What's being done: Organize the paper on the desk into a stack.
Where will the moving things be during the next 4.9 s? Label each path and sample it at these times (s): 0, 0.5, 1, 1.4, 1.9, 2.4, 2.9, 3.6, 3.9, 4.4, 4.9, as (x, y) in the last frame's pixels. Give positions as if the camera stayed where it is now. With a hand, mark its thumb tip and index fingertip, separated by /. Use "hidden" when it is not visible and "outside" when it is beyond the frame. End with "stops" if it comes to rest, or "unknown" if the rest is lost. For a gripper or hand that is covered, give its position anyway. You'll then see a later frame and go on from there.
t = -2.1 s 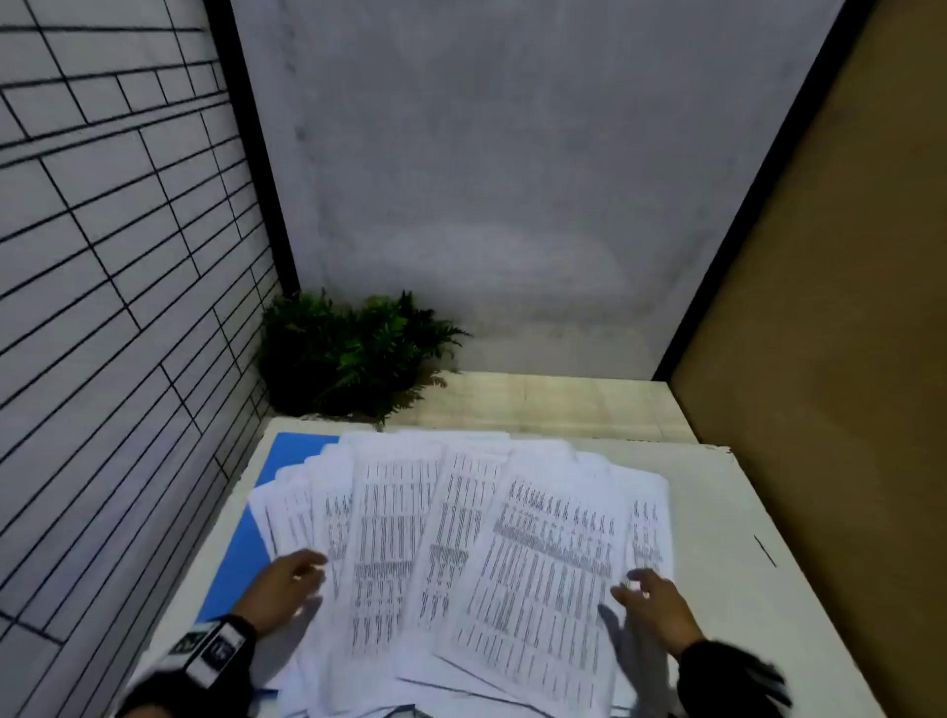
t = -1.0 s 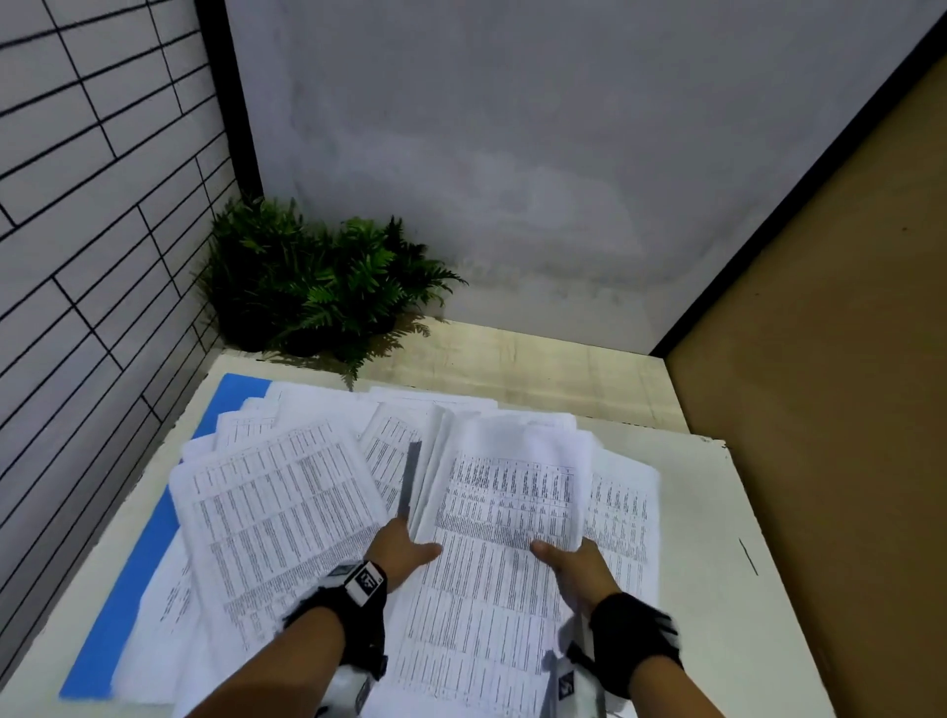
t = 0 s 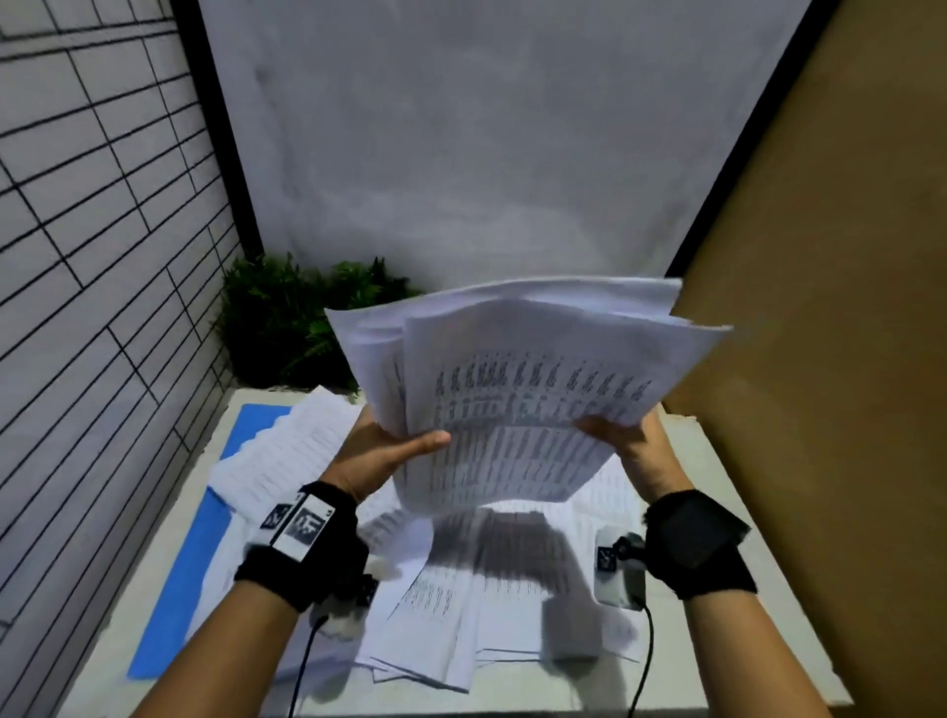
bundle of printed sheets: (511, 397) (477, 469) (501, 456) (510, 445) (688, 492) (700, 561) (705, 547) stops
bundle of printed sheets: (289, 459) (289, 459) (289, 459) (289, 459) (289, 459) (289, 459) (289, 459) (325, 489) (387, 486) (402, 450) (429, 431)
left hand: (458, 430)/(434, 383) (441, 438)/(433, 413) (453, 470)/(455, 464) (470, 498)/(469, 489) (541, 546)/(521, 492) (540, 594)/(514, 524) (509, 537)/(497, 515) (283, 532)/(239, 519) (337, 533)/(321, 480) (393, 480)/(360, 465) (392, 454)/(381, 417)
right hand: (567, 423)/(583, 377) (521, 442)/(531, 415) (532, 476)/(538, 452) (523, 504)/(526, 489) (743, 546)/(742, 532) (776, 606)/(777, 601) (681, 544)/(688, 520) (517, 500)/(552, 491) (467, 508)/(480, 504) (466, 484)/(475, 468) (483, 436)/(496, 403)

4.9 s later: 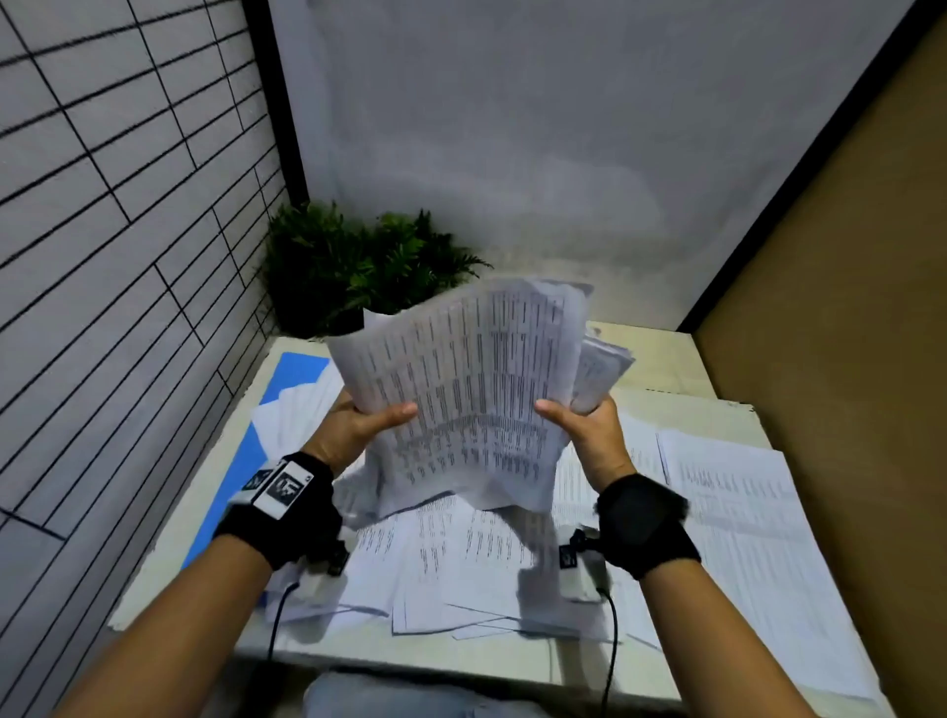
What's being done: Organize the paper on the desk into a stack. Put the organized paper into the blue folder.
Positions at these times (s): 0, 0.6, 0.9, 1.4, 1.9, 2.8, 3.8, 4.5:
bundle of printed sheets: (471, 397) (484, 417) (478, 414) (484, 428) (459, 415) (760, 547) stops
bundle of printed sheets: hidden hidden hidden hidden hidden (525, 500) (466, 493) (458, 488)
left hand: (426, 417)/(417, 377) (443, 414)/(430, 364) (442, 395)/(437, 367) (438, 422)/(434, 379) (441, 461)/(421, 442) (707, 545)/(689, 513) (331, 473)/(291, 442) (347, 469)/(302, 448)
right hand: (523, 406)/(540, 372) (545, 389)/(556, 359) (531, 384)/(540, 360) (559, 387)/(569, 368) (507, 462)/(514, 436) (845, 586)/(844, 576) (578, 499)/(610, 490) (575, 493)/(601, 469)

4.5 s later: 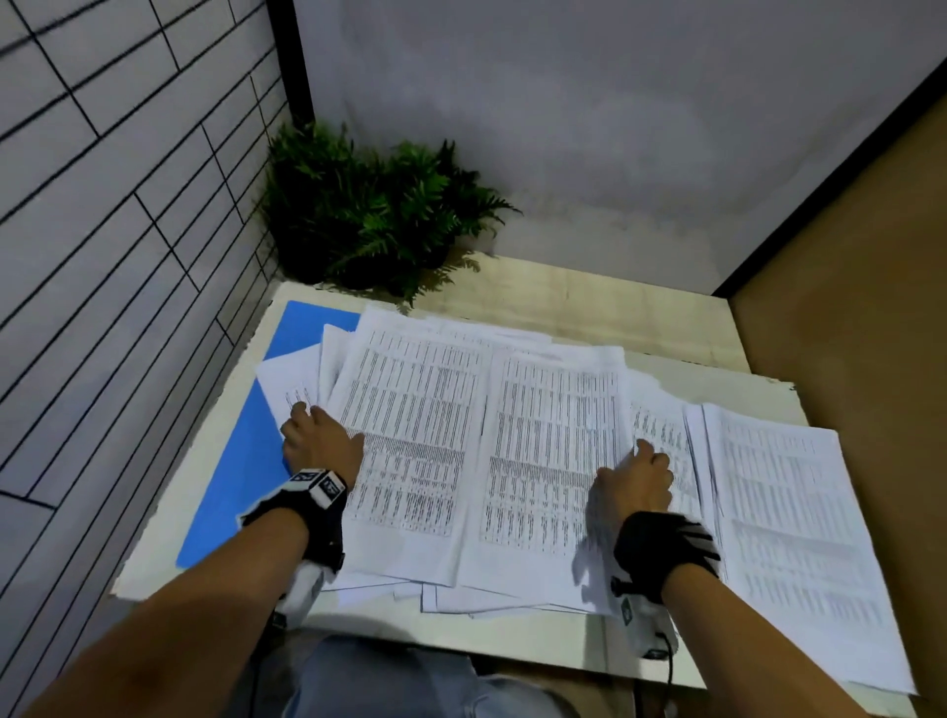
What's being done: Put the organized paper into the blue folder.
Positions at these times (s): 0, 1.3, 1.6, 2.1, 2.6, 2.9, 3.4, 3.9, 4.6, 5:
bundle of printed sheets: (481, 462) (539, 452) (555, 458) (608, 357) (570, 397) (543, 423) (540, 423) (515, 386) (745, 439) (809, 535)
left hand: (361, 435)/(313, 410) (495, 461)/(471, 422) (517, 472)/(500, 463) (531, 414)/(527, 394) (526, 358)/(521, 333) (496, 382)/(490, 361) (489, 378)/(481, 352) (465, 395)/(461, 370) (665, 446)/(660, 421) (749, 536)/(730, 514)
right hand: (606, 474)/(634, 448) (581, 467)/(617, 455) (585, 484)/(598, 470) (652, 402)/(667, 391) (619, 370)/(638, 345) (594, 401)/(607, 380) (609, 395)/(623, 366) (553, 396)/(557, 368) (814, 472)/(808, 453) (876, 558)/(882, 551)

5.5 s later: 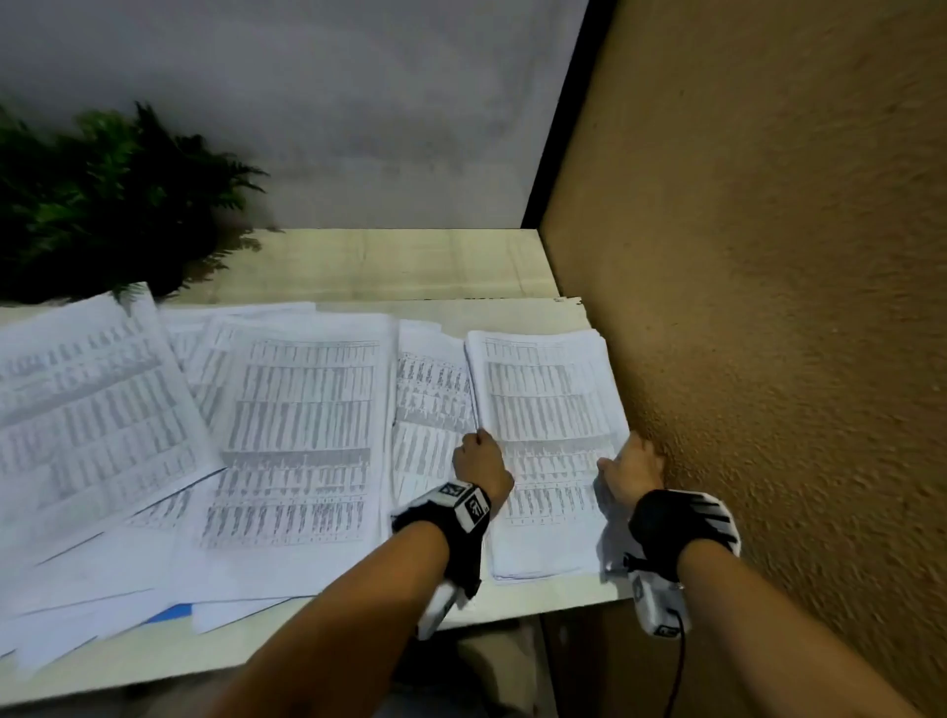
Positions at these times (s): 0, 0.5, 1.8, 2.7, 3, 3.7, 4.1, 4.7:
bundle of printed sheets: (96, 429) (96, 429) (150, 426) (20, 357) outside outside outside outside
left hand: (501, 470)/(478, 430) (214, 434)/(210, 415) (162, 447)/(157, 439) (18, 417)/(35, 380) outside outside outside outside
right hand: (603, 462)/(629, 441) (398, 430)/(416, 410) (256, 434)/(310, 412) (237, 400)/(247, 395) (187, 324)/(167, 264) (125, 363)/(187, 304) (126, 374)/(163, 321) (141, 342)/(213, 302)

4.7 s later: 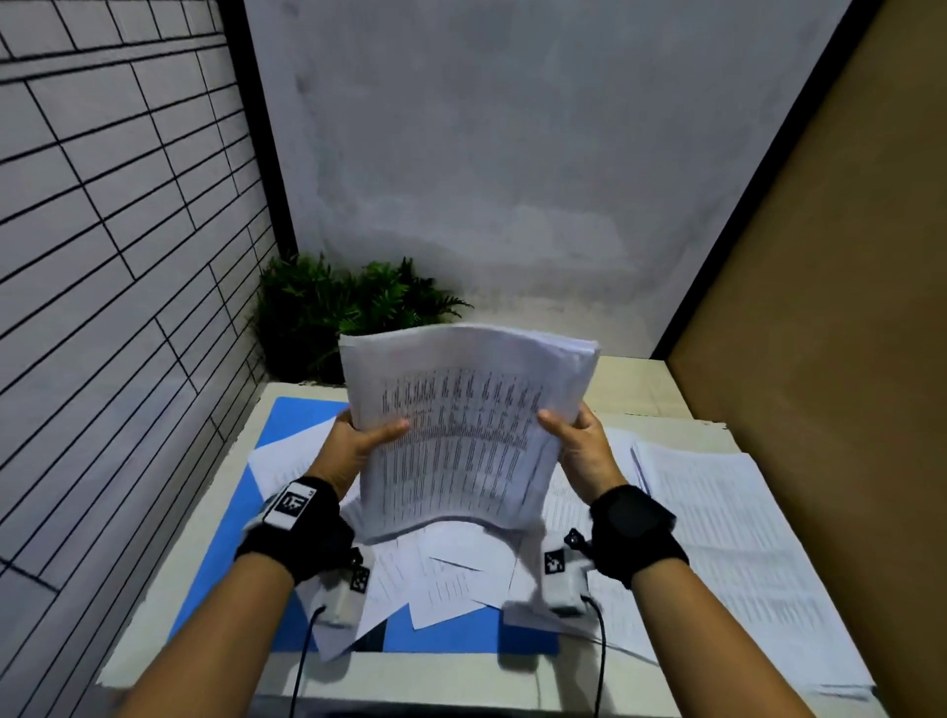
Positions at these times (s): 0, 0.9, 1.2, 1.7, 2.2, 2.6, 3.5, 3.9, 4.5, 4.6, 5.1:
bundle of printed sheets: (462, 432) (468, 441) (456, 455) (454, 437) (462, 433) (490, 395) (731, 556) (748, 549) stops
bundle of printed sheets: (451, 565) (451, 565) (451, 565) (451, 565) (451, 565) (451, 565) (451, 565) (451, 565) (451, 565) (469, 496) (469, 492)
left hand: (427, 430)/(415, 407) (430, 437)/(420, 408) (404, 452)/(407, 416) (430, 439)/(416, 420) (417, 462)/(406, 437) (442, 422)/(440, 420) (690, 567)/(650, 525) (544, 508)/(526, 479) (395, 500)/(361, 479) (356, 500)/(309, 479) (372, 502)/(352, 479)
right hand: (529, 419)/(532, 398) (510, 428)/(516, 399) (529, 434)/(525, 405) (491, 424)/(506, 405) (512, 449)/(517, 431) (543, 434)/(548, 423) (767, 569)/(804, 552) (663, 520)/(662, 496) (584, 561)/(645, 550) (579, 562)/(647, 552) (576, 561)/(657, 561)

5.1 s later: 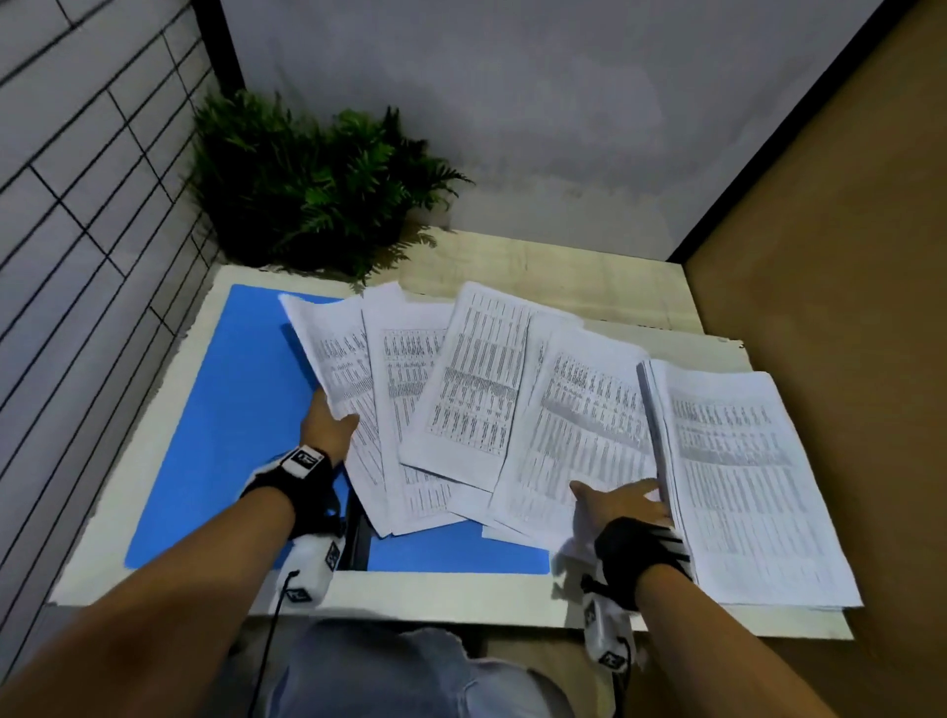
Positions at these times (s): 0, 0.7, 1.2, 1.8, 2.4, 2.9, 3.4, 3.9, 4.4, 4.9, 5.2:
bundle of printed sheets: (466, 415) (480, 398) (483, 419) (526, 260) (531, 398) (537, 401) (541, 383) (548, 379) (556, 377) (579, 372) (580, 349)
left hand: (353, 416)/(329, 388) (383, 353)/(394, 384) (421, 419)/(405, 414) (427, 348)/(423, 318) (485, 365)/(462, 311) (470, 359)/(462, 338) (490, 379)/(484, 353) (489, 364)/(482, 346) (501, 355)/(497, 332) (493, 353)/(488, 317) (498, 372)/(495, 359)
right hand: (573, 482)/(656, 484) (562, 453)/(567, 430) (539, 448)/(545, 419) (567, 360)/(582, 343) (577, 353)/(591, 323) (599, 378)/(601, 345) (569, 378)/(583, 351) (580, 379)/(596, 349) (598, 370)/(613, 348) (618, 379)/(635, 356) (599, 410)/(604, 398)

